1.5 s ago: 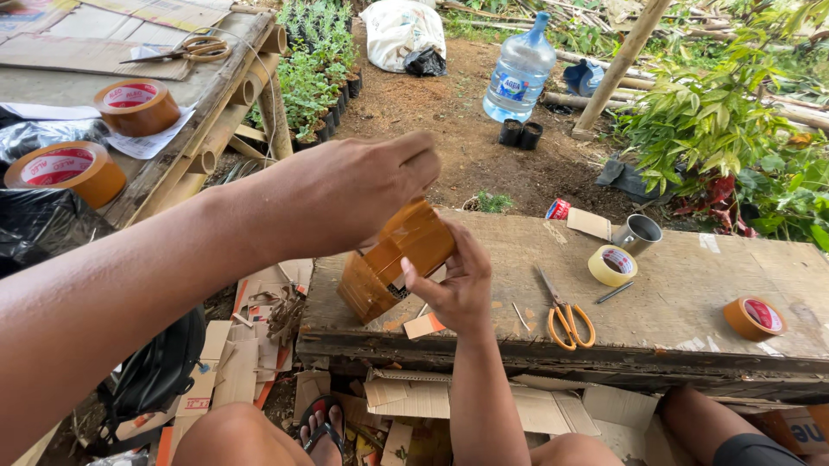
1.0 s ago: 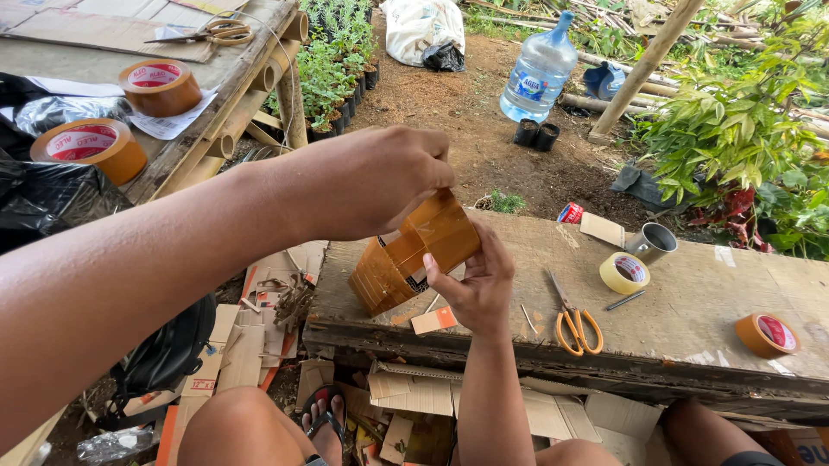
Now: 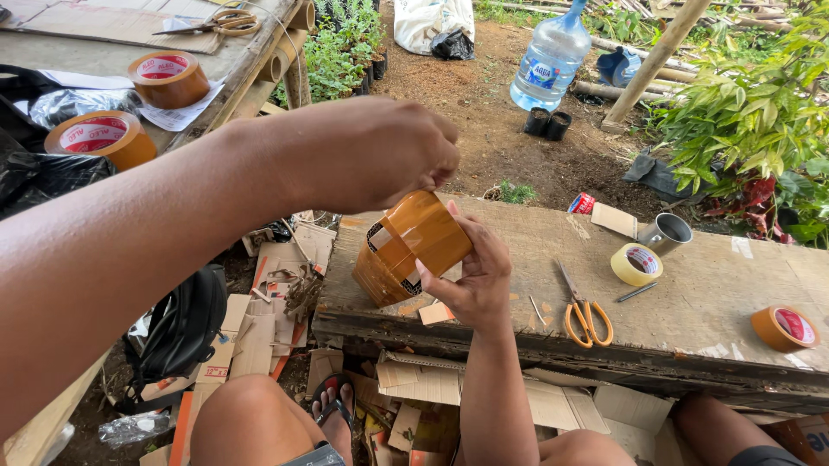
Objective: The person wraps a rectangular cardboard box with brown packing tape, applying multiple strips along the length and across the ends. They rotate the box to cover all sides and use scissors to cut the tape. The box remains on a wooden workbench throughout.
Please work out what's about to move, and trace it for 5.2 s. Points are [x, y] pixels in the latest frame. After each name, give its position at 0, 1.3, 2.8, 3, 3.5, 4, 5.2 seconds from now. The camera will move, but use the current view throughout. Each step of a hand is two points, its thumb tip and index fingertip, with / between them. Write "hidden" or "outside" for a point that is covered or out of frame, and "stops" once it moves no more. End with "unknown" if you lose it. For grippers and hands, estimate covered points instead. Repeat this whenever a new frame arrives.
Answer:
tape-wrapped cardboard box: [412, 249] [415, 252] [385, 260] [380, 246] [368, 251] outside [417, 371]
brown packing tape roll: hidden hidden [441, 186] [445, 163] [523, 192] [512, 368] [433, 284]
left hand: [416, 187]/[427, 181] [423, 196]/[423, 166] [372, 318]/[364, 173] [389, 299]/[375, 186] [389, 308]/[345, 197] outside/[303, 464] [441, 421]/[378, 327]
right hand: [422, 266]/[443, 215] [421, 261]/[445, 210] [451, 201]/[460, 190] [471, 172]/[469, 166] [542, 201]/[556, 176] [568, 417]/[546, 378] [446, 290]/[452, 279]

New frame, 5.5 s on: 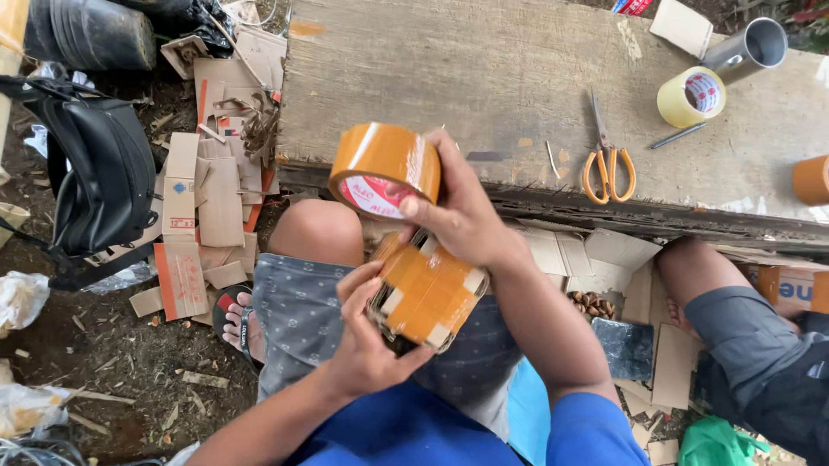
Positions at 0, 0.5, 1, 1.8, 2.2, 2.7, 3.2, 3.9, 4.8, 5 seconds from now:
tape-wrapped cardboard box: [425, 291] [407, 289] [395, 295] [385, 299] [385, 299] [385, 299] [392, 299] [394, 301] [415, 320] [408, 382]
brown packing tape roll: [386, 172] [461, 136] [482, 218] [492, 290] [501, 297] [469, 413] [465, 390] [462, 370] [521, 392] [539, 383]
left hand: [440, 346]/[374, 272] [415, 333]/[378, 232] [415, 344]/[363, 249] [452, 271]/[465, 254] [436, 272]/[437, 265] [402, 240]/[399, 236] [416, 217]/[416, 180] [419, 230]/[419, 194] [405, 375]/[450, 264] [430, 434]/[412, 291]
right hand: [403, 191]/[410, 149] [473, 164]/[488, 131] [480, 267]/[512, 223] [474, 317]/[524, 311] [472, 320]/[518, 314] [449, 431]/[456, 415] [453, 403]/[457, 375] [451, 382]/[458, 351] [526, 407]/[520, 360] [532, 396]/[530, 366]

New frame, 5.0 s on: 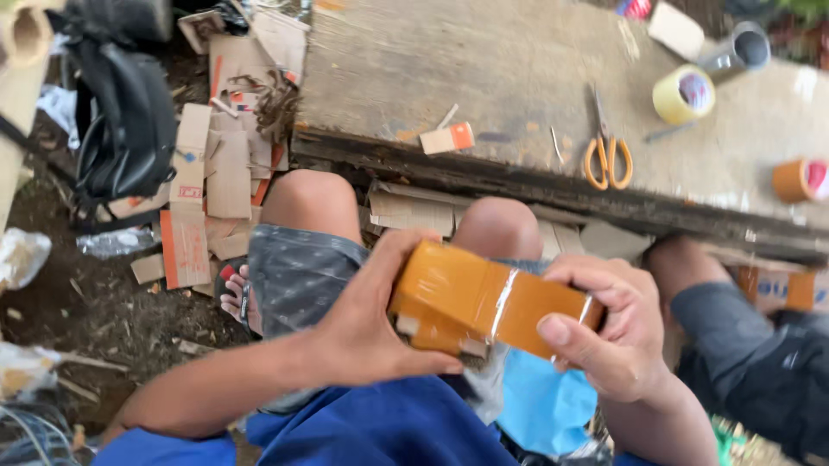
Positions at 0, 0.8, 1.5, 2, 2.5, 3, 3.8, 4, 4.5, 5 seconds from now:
tape-wrapped cardboard box: [443, 300] [435, 319] [466, 318] [460, 308] [461, 307] [453, 307] [392, 249] [396, 225] [409, 222] [406, 223]
brown packing tape roll: [557, 320] [547, 375] [543, 349] [524, 328] [549, 336] [533, 322] [481, 314] [462, 322] [457, 340] [464, 325]
left hand: [455, 366]/[439, 237] [430, 304]/[428, 309] [450, 303]/[438, 308] [441, 285]/[430, 289] [439, 281]/[429, 284] [435, 274]/[422, 276] [423, 310]/[416, 212] [413, 289]/[456, 213] [412, 286]/[469, 248] [420, 300]/[458, 253]
right hand: [552, 327]/[547, 309] [545, 400]/[555, 362] [546, 354]/[557, 348] [536, 321]/[543, 329] [554, 334]/[564, 345] [537, 306]/[545, 321] [487, 289]/[475, 299] [483, 319]/[464, 313] [478, 328]/[469, 327] [504, 329]/[482, 304]

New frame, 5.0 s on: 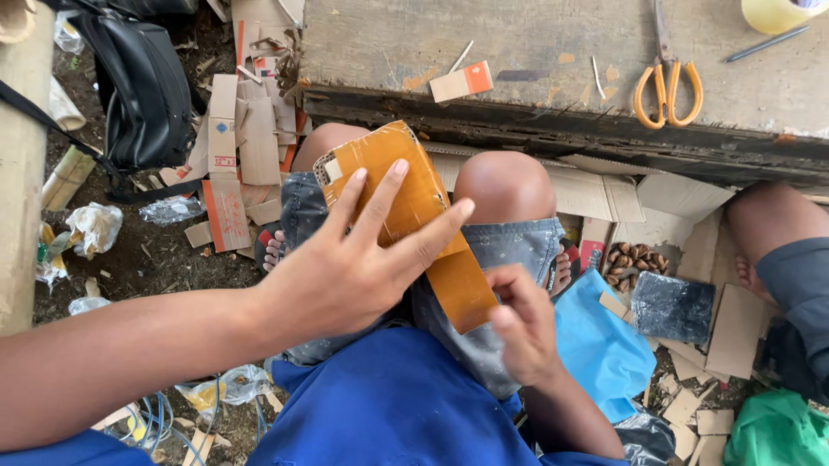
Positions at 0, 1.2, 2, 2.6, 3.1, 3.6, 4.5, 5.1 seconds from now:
tape-wrapped cardboard box: [386, 188] [403, 204] [412, 200] [414, 192] stops
brown packing tape roll: [469, 298] [454, 316] [454, 316] [454, 316] [450, 306] [449, 316] [449, 325] [448, 323]
left hand: [401, 273]/[440, 221] [353, 215]/[379, 126] [364, 195]/[380, 130] [406, 337]/[365, 271] [450, 355]/[401, 274] [439, 370]/[382, 269] [429, 360]/[426, 276] [428, 361]/[438, 273]
right hand: [499, 305]/[483, 275] [391, 294]/[433, 102] [491, 231]/[440, 126] [540, 91]/[536, 67] [533, 99]/[538, 84] [469, 230]/[511, 151] [487, 254]/[517, 248] [544, 165]/[547, 172]

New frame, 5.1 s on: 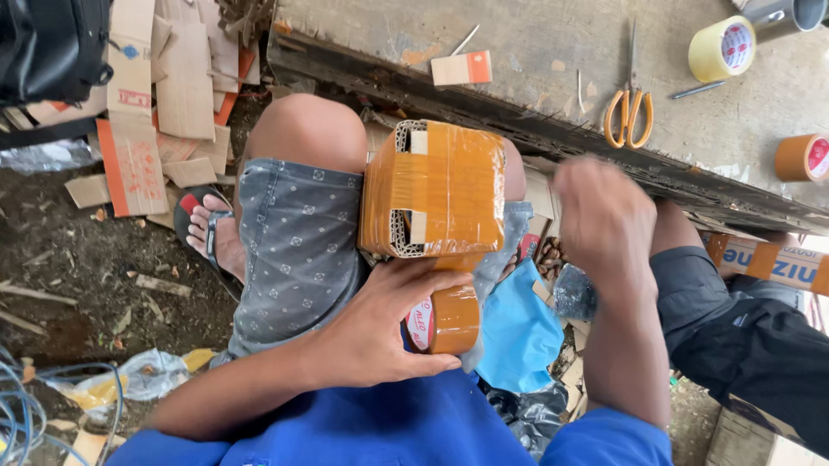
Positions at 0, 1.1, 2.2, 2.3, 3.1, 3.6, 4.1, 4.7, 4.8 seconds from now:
tape-wrapped cardboard box: [435, 190] [436, 203] [424, 214] [425, 216] [432, 290] [451, 252] [443, 286] [434, 274] [434, 274]
brown packing tape roll: [443, 320] [399, 327] [256, 349] [233, 335] [354, 164] [312, 171] [357, 197] [373, 345] [421, 378]
left hand: [448, 368]/[463, 280] [403, 365]/[444, 285] [179, 384]/[290, 278] [137, 360]/[266, 252] [255, 163]/[339, 113] [217, 186]/[295, 123] [270, 209]/[341, 143] outside/[257, 224] [385, 460]/[364, 242]
right hand: [561, 181]/[559, 186] [458, 289]/[477, 157] [455, 293]/[488, 134] [442, 287]/[480, 156] [390, 345]/[512, 250] [468, 314]/[471, 186] [425, 350]/[448, 190] [413, 453]/[453, 356] [410, 403]/[424, 382]

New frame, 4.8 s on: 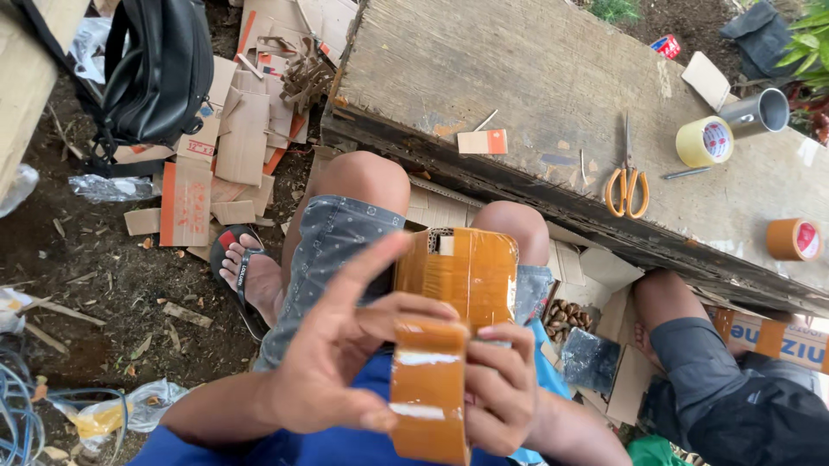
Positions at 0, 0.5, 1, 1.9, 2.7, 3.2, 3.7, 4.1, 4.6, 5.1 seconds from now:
tape-wrapped cardboard box: [460, 278] [460, 278] [429, 282] [482, 265] [515, 247] [520, 247] [499, 239] [517, 233] [524, 227] [520, 234]
brown packing tape roll: [430, 388] [501, 335] [507, 317] [521, 311] [497, 391] [507, 381] [481, 361] [501, 366] [538, 362] [509, 374]
left hand: [401, 413]/[395, 230] [472, 185]/[467, 127] [464, 213]/[451, 162] [471, 340]/[478, 198] [487, 291]/[480, 180] [486, 322]/[488, 185] [456, 308]/[497, 195] [470, 298]/[508, 200] [488, 288]/[509, 189] [471, 291]/[508, 196]
right hand: [419, 408]/[434, 381] [496, 411]/[476, 384] [527, 382]/[492, 359] [567, 369]/[495, 358] [505, 396]/[483, 381] [514, 384]/[494, 374] [484, 361]/[470, 360] [504, 361]/[485, 360] [542, 366]/[518, 358] [512, 369]/[493, 367]

